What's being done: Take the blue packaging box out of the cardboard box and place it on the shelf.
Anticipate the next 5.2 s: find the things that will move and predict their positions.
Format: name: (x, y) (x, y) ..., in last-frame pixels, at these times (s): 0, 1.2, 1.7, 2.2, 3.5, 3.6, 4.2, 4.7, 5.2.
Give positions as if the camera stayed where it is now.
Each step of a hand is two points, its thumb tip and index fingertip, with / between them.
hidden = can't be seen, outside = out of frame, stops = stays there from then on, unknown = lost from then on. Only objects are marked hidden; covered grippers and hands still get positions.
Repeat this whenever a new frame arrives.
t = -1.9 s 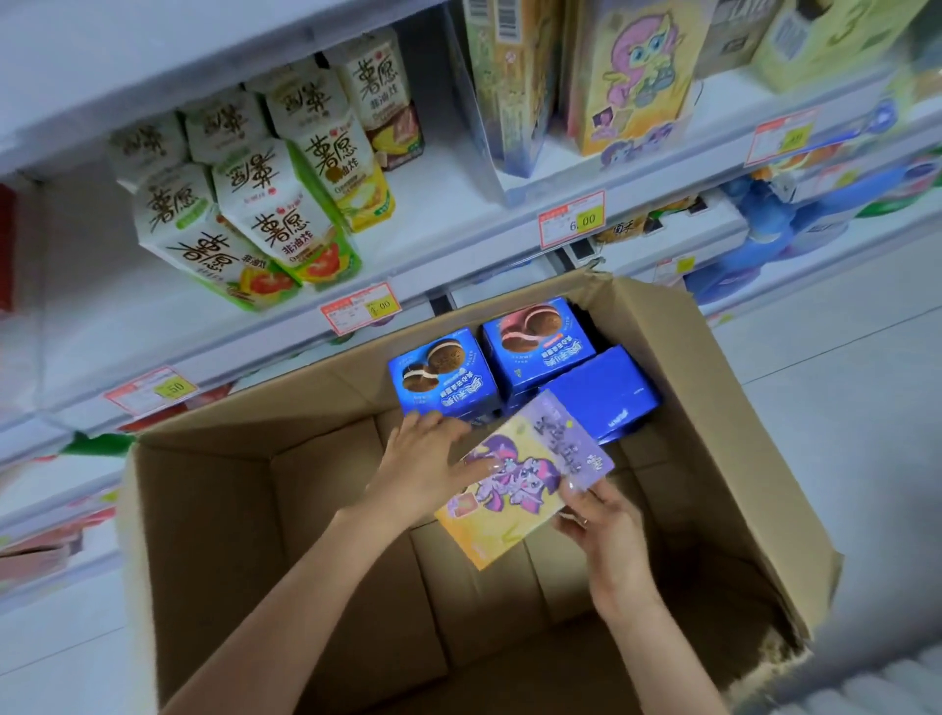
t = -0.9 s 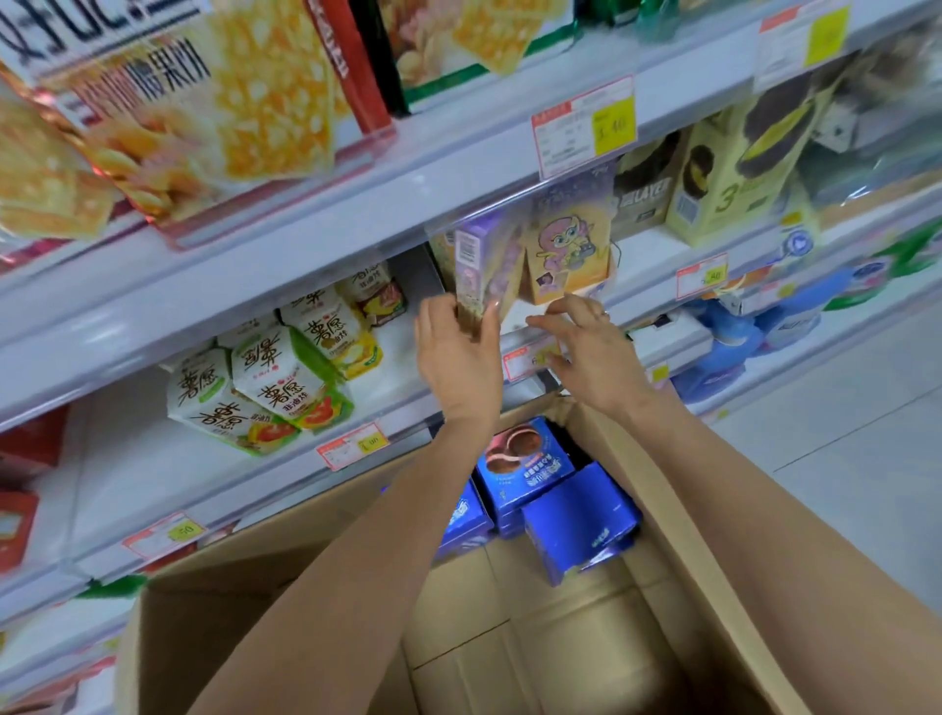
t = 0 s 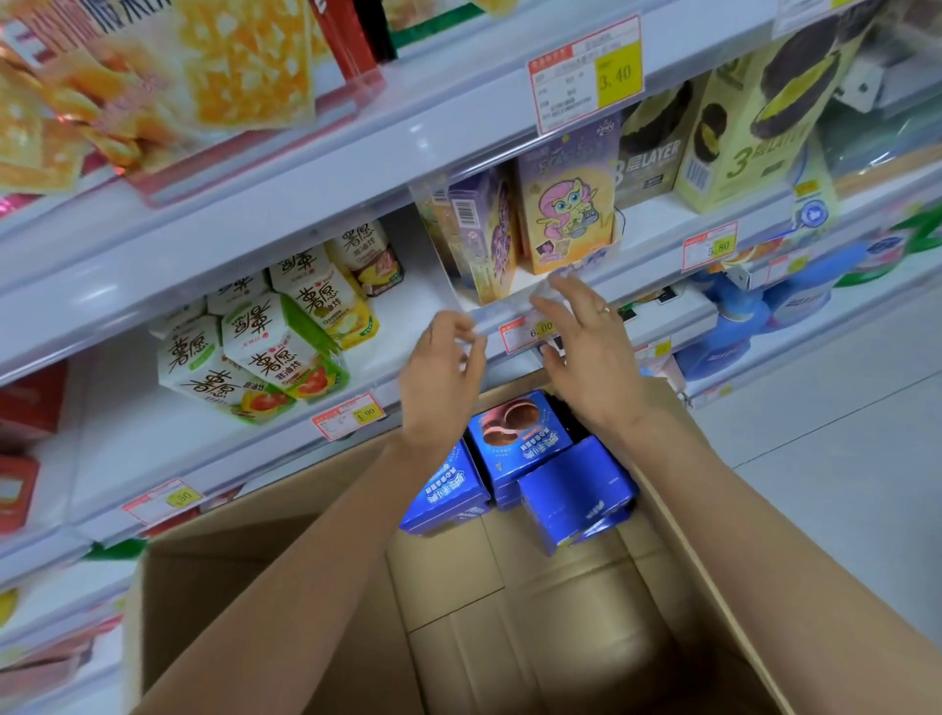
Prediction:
blue Oreo box with white-cream cakes: (446, 488) (407, 580) (337, 621) (306, 599) outside outside hidden hidden hidden
blue Oreo box with chocolate cakes: (459, 516) (459, 516) (459, 516) (429, 499) (282, 684) outside hidden hidden hidden
left hand: (477, 333)/(466, 323) (379, 561)/(360, 529) (322, 629)/(309, 619) (300, 623)/(263, 590) outside/(2, 673) outside unknown
right hand: (555, 347)/(541, 302) (422, 568)/(419, 546) (463, 541)/(467, 497) (442, 524)/(427, 457) (317, 676)/(310, 626) outside/(254, 670) unknown

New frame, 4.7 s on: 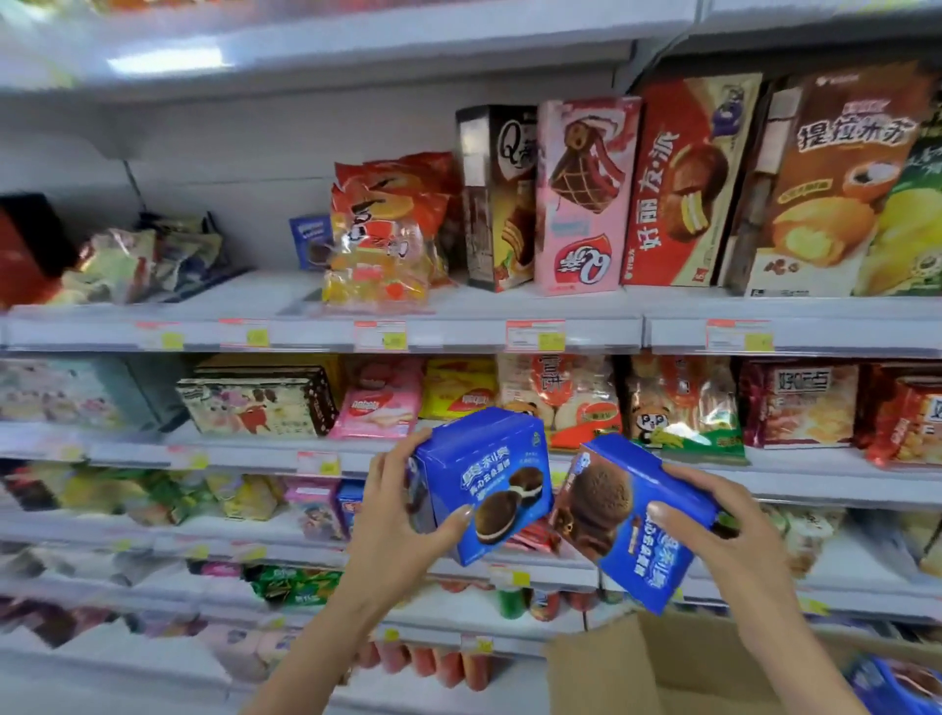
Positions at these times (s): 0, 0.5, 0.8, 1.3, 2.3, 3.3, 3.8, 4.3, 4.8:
blue Oreo box with white-cream cakes: (483, 484) (274, 459) (134, 337) (275, 247) (290, 254) stops
blue Oreo box with chocolate cakes: (633, 519) (417, 497) (286, 465) (201, 355) (210, 213) hidden hidden hidden hidden
left hand: (471, 507)/(434, 429) (254, 494)/(212, 416) (127, 357)/(69, 306) (254, 253)/(254, 214) (16, 316)/(40, 314) (339, 563)/(356, 553) outside outside outside
right hand: (648, 509)/(658, 474) (442, 491)/(459, 442) (317, 474)/(358, 408) (204, 378)/(276, 325) (221, 216)/(231, 184) (392, 577)/(392, 557) outside outside outside

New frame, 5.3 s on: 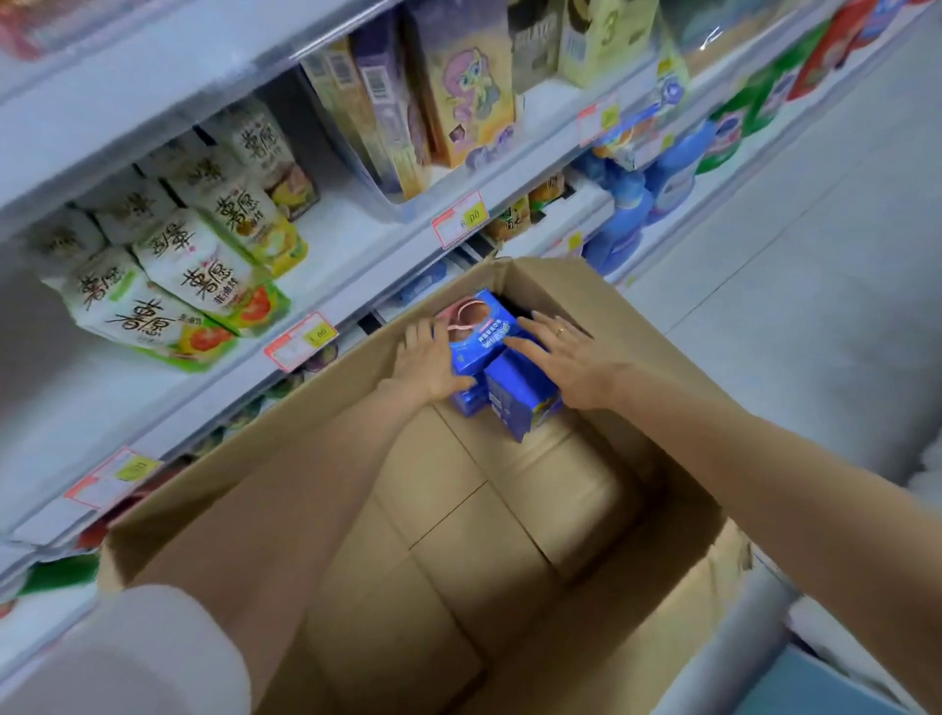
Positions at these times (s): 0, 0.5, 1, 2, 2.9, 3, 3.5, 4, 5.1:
blue Oreo box with pink-cream cakes: (477, 329) (486, 337) (362, 459) outside hidden hidden hidden hidden hidden
blue Oreo box with yellow Minion: (521, 383) (531, 403) (509, 461) outside hidden hidden hidden hidden hidden
left hand: (474, 377)/(441, 313) (484, 381)/(444, 328) (372, 520)/(298, 452) unknown
right hand: (556, 388)/(509, 328) (546, 439)/(530, 370) (523, 490)/(544, 408) unknown

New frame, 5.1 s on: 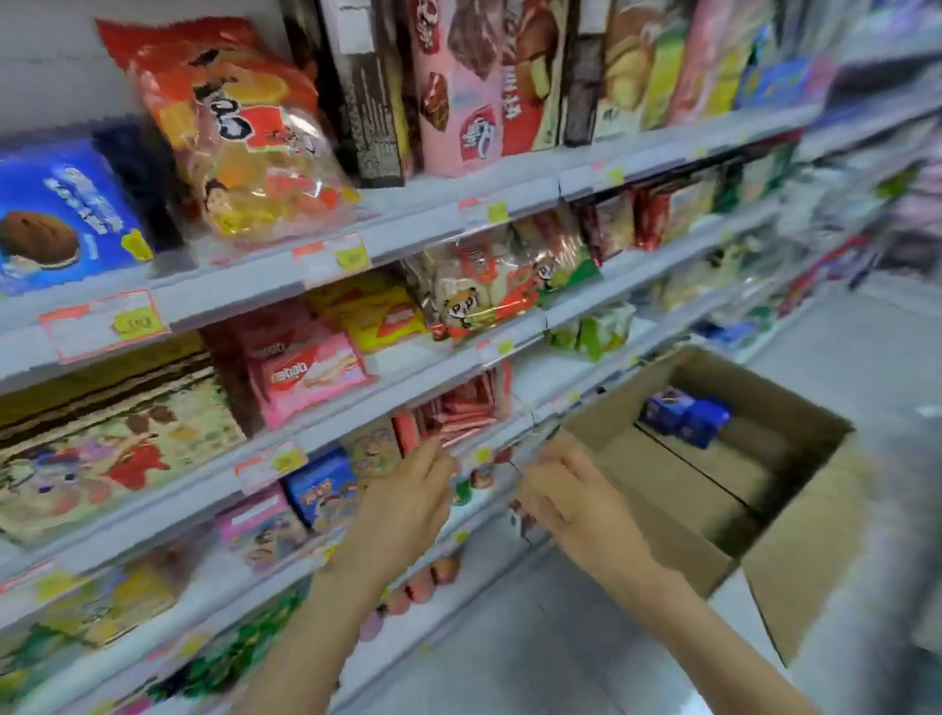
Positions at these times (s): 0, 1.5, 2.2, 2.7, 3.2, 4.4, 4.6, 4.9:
blue Oreo box with pink-cream cakes: (667, 408) (667, 408) (678, 411) (676, 418) (698, 420) (620, 521) (576, 552) (502, 549)
blue Oreo box with yellow Minion: (704, 423) (704, 423) (704, 423) (716, 437) (754, 442) (677, 463) (642, 493) (580, 505)
left hand: (446, 490)/(448, 479) (770, 441)/(772, 427) (694, 416)/(669, 395) (694, 424)/(666, 400) (720, 407)/(677, 413) (676, 533)/(593, 533) (636, 572)/(549, 570) (552, 568)/(471, 563)
right hand: (539, 494)/(518, 476) (833, 439)/(816, 429) (745, 422)/(718, 398) (734, 440)/(708, 412) (767, 434)/(742, 423) (727, 469)/(680, 429) (690, 512)/(639, 457) (615, 522)/(564, 464)

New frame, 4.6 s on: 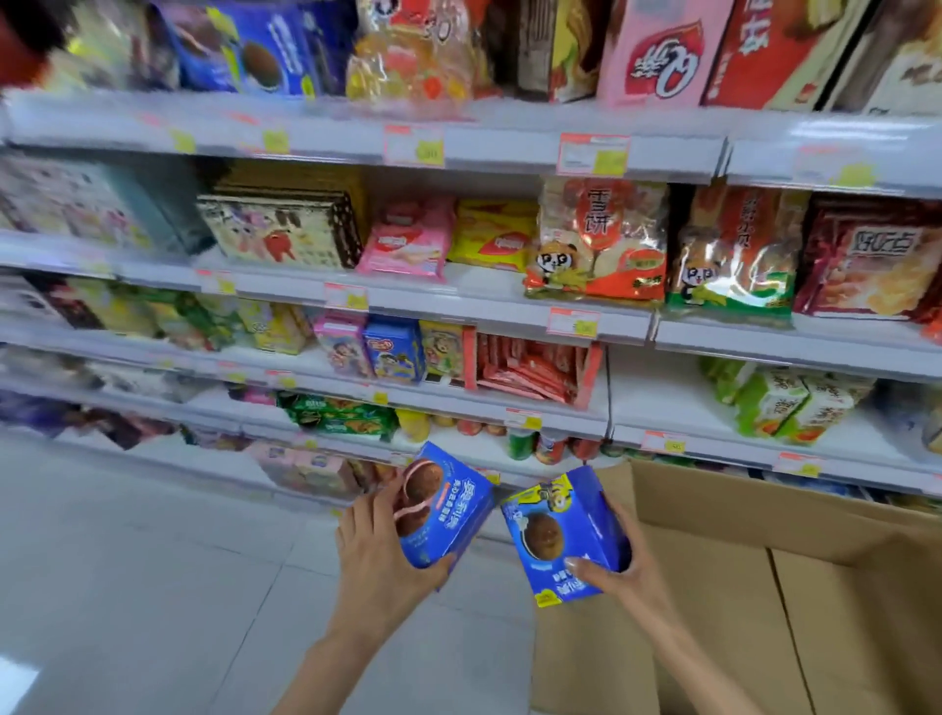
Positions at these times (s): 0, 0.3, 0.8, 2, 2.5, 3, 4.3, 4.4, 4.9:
blue Oreo box with pink-cream cakes: (439, 506) (368, 438) (201, 321) outside outside outside stops
blue Oreo box with yellow Minion: (565, 535) (492, 486) (329, 366) (95, 48) outside outside outside stops
left hand: (449, 558)/(406, 495) (386, 485)/(347, 432) (236, 376)/(188, 316) outside outside (131, 37)/outside (147, 199)/(178, 203) (163, 217)/(187, 219) (122, 118)/(152, 112)
right hand: (561, 578)/(588, 501) (481, 513)/(514, 447) (324, 396)/(361, 334) (92, 112)/outside outside outside (189, 150)/(191, 135) (209, 185)/(210, 173) (220, 38)/outside

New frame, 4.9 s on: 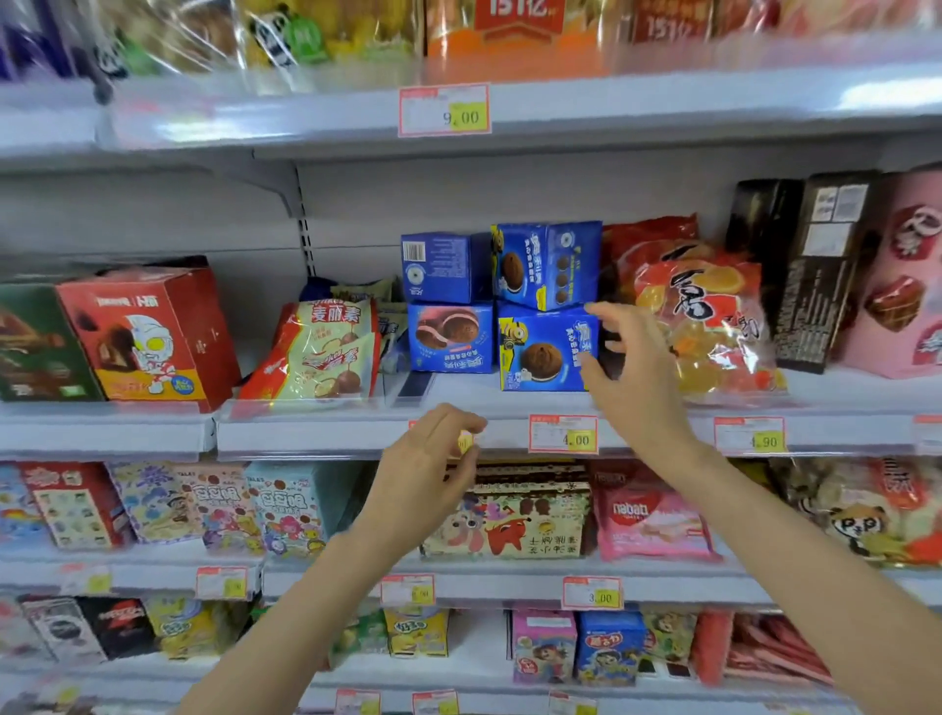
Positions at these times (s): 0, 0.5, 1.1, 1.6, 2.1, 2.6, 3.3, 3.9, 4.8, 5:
blue Oreo box with yellow Minion: (546, 351) (546, 351) (546, 351) (546, 351) (551, 342) (568, 298) (548, 291) (595, 289) (549, 307) (549, 304)
blue Oreo box with yellow Minion: (546, 264) (550, 260) (583, 227) (467, 250) (441, 320) (453, 339) (429, 331) stops
left hand: (476, 446)/(485, 429) (456, 326)/(455, 295) (458, 280)/(461, 225) (438, 245)/(445, 231) (424, 322)/(427, 256) (437, 341)/(438, 291) (488, 253)/(495, 273) (561, 325)/(529, 260) (547, 336)/(492, 265) (514, 328)/(498, 270)
right hand: (579, 352)/(583, 311) (534, 269)/(597, 208) (601, 232)/(662, 179) (518, 263)/(525, 212) (549, 341)/(546, 292) (584, 296)/(582, 243) (567, 327)/(564, 250) (616, 290)/(645, 246) (612, 307)/(626, 243) (608, 311)/(593, 264)

